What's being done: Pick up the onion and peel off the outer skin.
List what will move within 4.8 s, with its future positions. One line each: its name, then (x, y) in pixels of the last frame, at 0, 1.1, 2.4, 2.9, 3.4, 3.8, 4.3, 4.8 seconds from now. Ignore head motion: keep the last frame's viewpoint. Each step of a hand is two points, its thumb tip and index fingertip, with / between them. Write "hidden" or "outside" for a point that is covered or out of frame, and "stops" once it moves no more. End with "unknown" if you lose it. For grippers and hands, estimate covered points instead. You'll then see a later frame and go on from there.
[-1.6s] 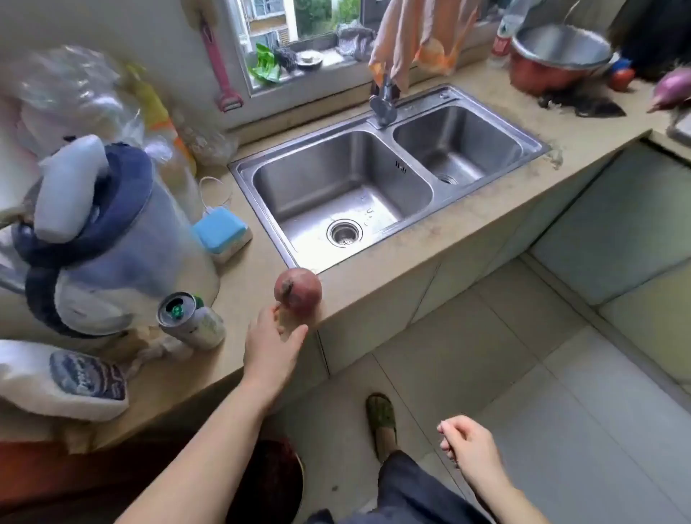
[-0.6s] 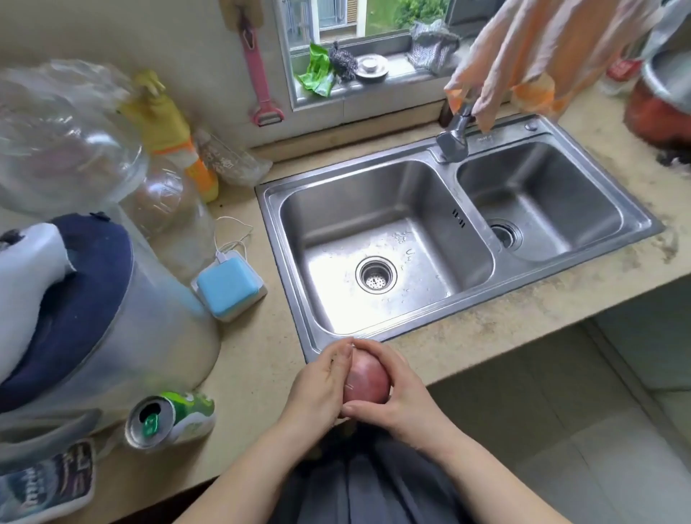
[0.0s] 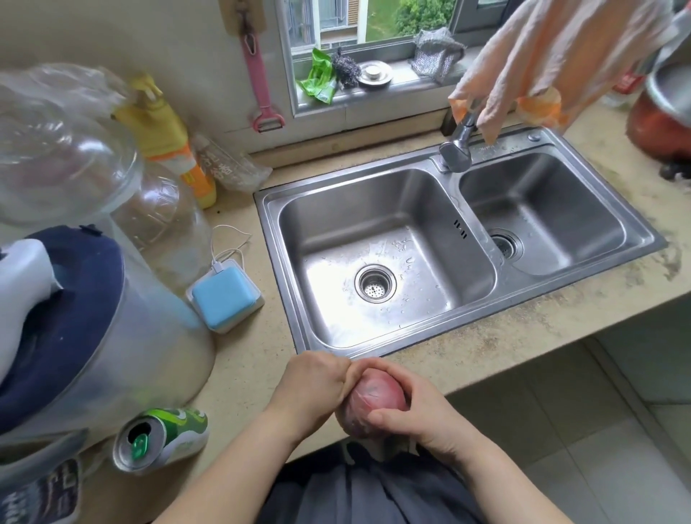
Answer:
red onion: (373, 401) (382, 388) (366, 383) (373, 369) (370, 378) (390, 373) (395, 365) (387, 381)
left hand: (365, 359)/(343, 375) (359, 355)/(348, 404) (348, 357)/(347, 365) (360, 360)/(368, 337) (363, 339)/(364, 337) (383, 327)/(391, 333) (375, 323)/(392, 338) (389, 329)/(395, 341)
right hand: (367, 417)/(358, 374) (370, 414)/(361, 362) (350, 399)/(346, 352) (354, 392)/(356, 343) (366, 348)/(357, 344) (396, 321)/(402, 341) (448, 305)/(447, 316) (385, 350)/(374, 338)

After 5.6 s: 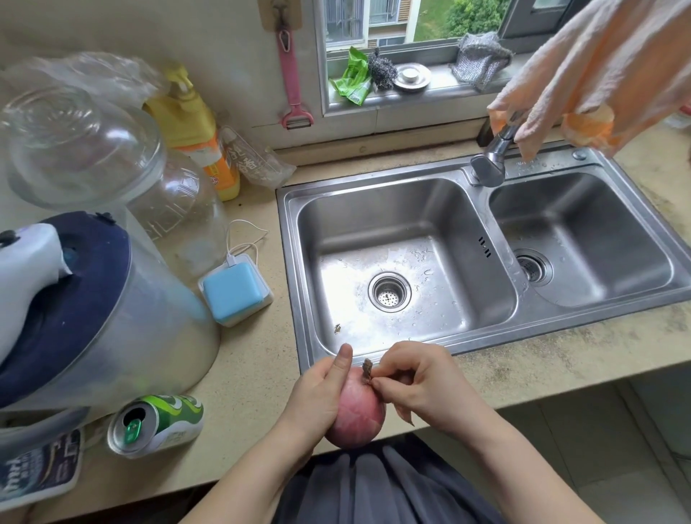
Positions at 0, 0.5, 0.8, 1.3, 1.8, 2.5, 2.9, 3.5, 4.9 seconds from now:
red onion: (355, 408) (356, 408) (354, 410) (349, 430) (358, 423) (379, 408) (277, 360) (340, 371) (501, 354)
dry onion skin strip: hidden hidden hidden hidden hidden (414, 410) (388, 387) (438, 378) (556, 344)
left hand: (350, 344)/(359, 371) (350, 343)/(363, 373) (358, 342)/(359, 384) (355, 380)/(372, 394) (343, 349)/(377, 380) (388, 382)/(395, 361) (254, 328)/(279, 327) (345, 356)/(347, 340) (523, 356)/(492, 325)
right hand: (374, 381)/(377, 386) (378, 380)/(375, 382) (379, 387)/(384, 392) (381, 378)/(378, 386) (370, 359)/(356, 373) (383, 346)/(383, 365) (379, 334)/(378, 359) (461, 333)/(448, 356) (572, 333)/(574, 315)

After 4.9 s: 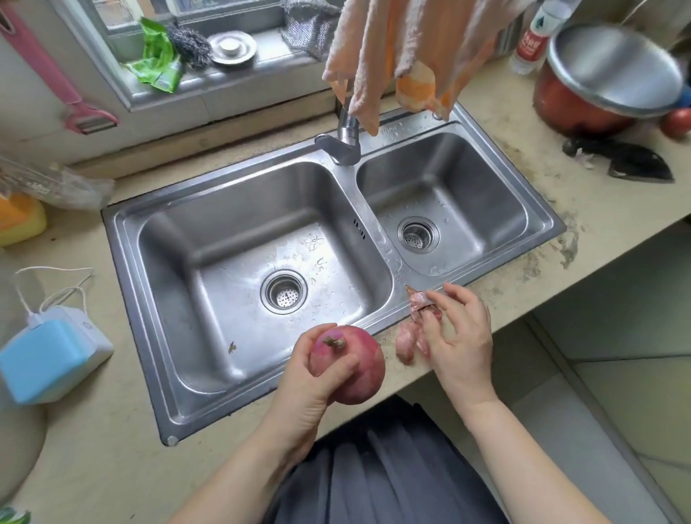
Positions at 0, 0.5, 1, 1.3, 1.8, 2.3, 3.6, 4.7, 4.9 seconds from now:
red onion: (348, 364) (382, 367) (387, 340) (394, 339) (394, 336) (392, 334) (381, 334) (396, 340) (393, 343)
dry onion skin strip: (413, 330) (450, 285) stops
curved brownish onion skin piece: hidden hidden hidden hidden hidden hidden (434, 303) (443, 272) (443, 272)
left hand: (362, 366)/(344, 330) (365, 327)/(391, 339) (412, 349)/(385, 319) (421, 343)/(393, 315) (420, 341)/(392, 312) (421, 344)/(387, 309) (385, 322)/(377, 313) (403, 327)/(384, 308) (397, 334)/(384, 311)
right hand: (428, 314)/(427, 295) (394, 359)/(380, 349) (415, 345)/(415, 337) (421, 339)/(422, 340) (419, 347)/(428, 354) (421, 350)/(430, 350) (457, 299)/(461, 307) (419, 337)/(426, 336) (422, 342)/(425, 337)

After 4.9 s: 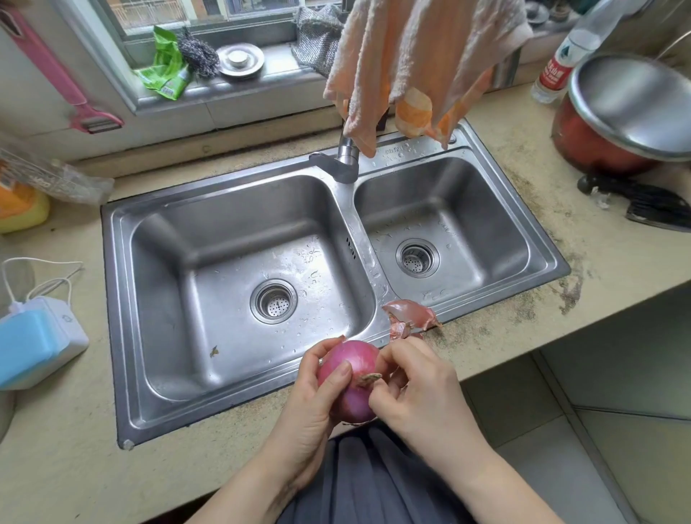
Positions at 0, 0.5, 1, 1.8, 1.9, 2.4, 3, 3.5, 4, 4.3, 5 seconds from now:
red onion: (350, 380) (349, 374) (350, 373) (357, 382) (358, 382) (357, 380) (362, 377) (361, 376) (357, 380) (355, 366) (340, 362)
purple onion skin strip: hidden hidden hidden hidden hidden hidden hidden hidden (394, 356) (400, 345) (435, 345)
left hand: (354, 371)/(349, 342) (354, 369)/(340, 334) (341, 356)/(343, 336) (396, 429)/(355, 345) (398, 424)/(357, 343) (396, 419)/(354, 342) (383, 408)/(360, 357) (364, 369)/(378, 352) (357, 371)/(373, 357) (339, 360)/(368, 345) (349, 369)/(347, 346)
right hand: (378, 384)/(381, 379) (377, 384)/(383, 377) (362, 390)/(363, 339) (381, 381)/(381, 386) (384, 381)/(386, 387) (377, 380)/(381, 387) (395, 371)/(387, 367) (369, 366)/(372, 346) (402, 341)/(400, 353) (415, 333)/(405, 334) (452, 336)/(442, 335)

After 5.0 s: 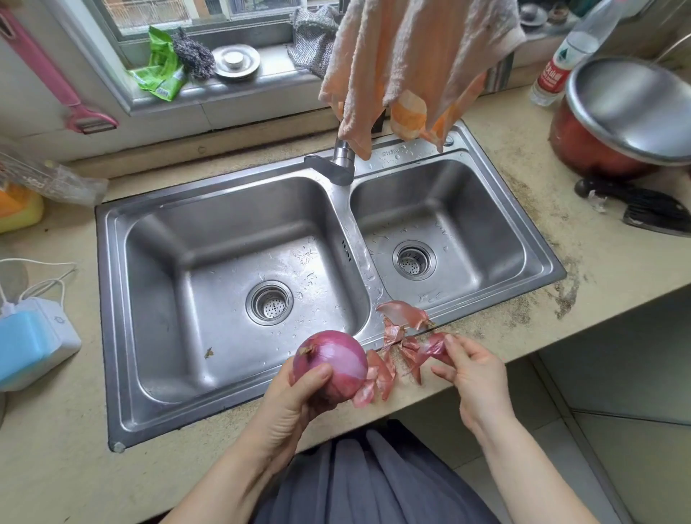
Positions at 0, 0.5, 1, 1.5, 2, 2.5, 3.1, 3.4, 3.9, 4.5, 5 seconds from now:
red onion: (330, 366) (356, 372) (354, 371) (359, 380) (366, 382) (367, 383) (352, 370) (358, 369) (359, 372) (356, 369) (347, 361)
purple onion skin strip: (429, 349) hidden hidden hidden hidden (415, 358) (415, 358) hidden hidden hidden hidden
left hand: (339, 374)/(339, 350) (366, 380)/(361, 344) (375, 391)/(358, 346) (381, 402)/(367, 348) (379, 399)/(371, 350) (383, 405)/(369, 335) (382, 403)/(353, 337) (388, 413)/(359, 344) (393, 424)/(359, 347) (393, 415)/(353, 342) (386, 391)/(345, 334)
right hand: (446, 340)/(435, 339) (378, 351)/(367, 336) (370, 354)/(365, 358) (390, 353)/(394, 358) (366, 354)/(365, 346) (433, 326)/(432, 342) (416, 345)/(410, 323) (366, 381)/(379, 361) (391, 378)/(388, 365) (390, 376)/(387, 367) (378, 366)/(381, 369)

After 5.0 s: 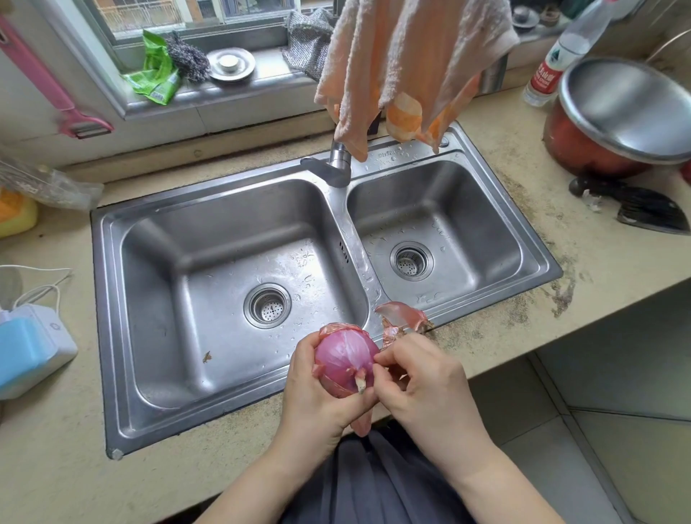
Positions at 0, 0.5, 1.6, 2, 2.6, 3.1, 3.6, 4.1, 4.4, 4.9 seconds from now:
red onion: (347, 363) (359, 367) (362, 365) (353, 365) (326, 361) (330, 366) (374, 367) (357, 365) (357, 365) (363, 362)
large purple onion skin piece: hidden (390, 343) (424, 352) (391, 364) (420, 348) (422, 356) (435, 344) (435, 344) (435, 344) hidden
left hand: (386, 392)/(345, 336) (391, 410)/(355, 342) (359, 372)/(363, 337) (333, 328)/(374, 350) (335, 341)/(350, 340) (339, 346)/(351, 344) (408, 425)/(368, 316) (384, 379)/(361, 328) (382, 378)/(362, 331) (396, 383)/(370, 330)
right hand: (378, 367)/(381, 371) (395, 349)/(402, 355) (447, 311)/(411, 313) (367, 342)/(394, 360) (411, 330)/(410, 320) (426, 331)/(434, 308) (368, 359)/(357, 319) (383, 345)/(367, 332) (386, 353)/(380, 351) (401, 339)/(397, 344)

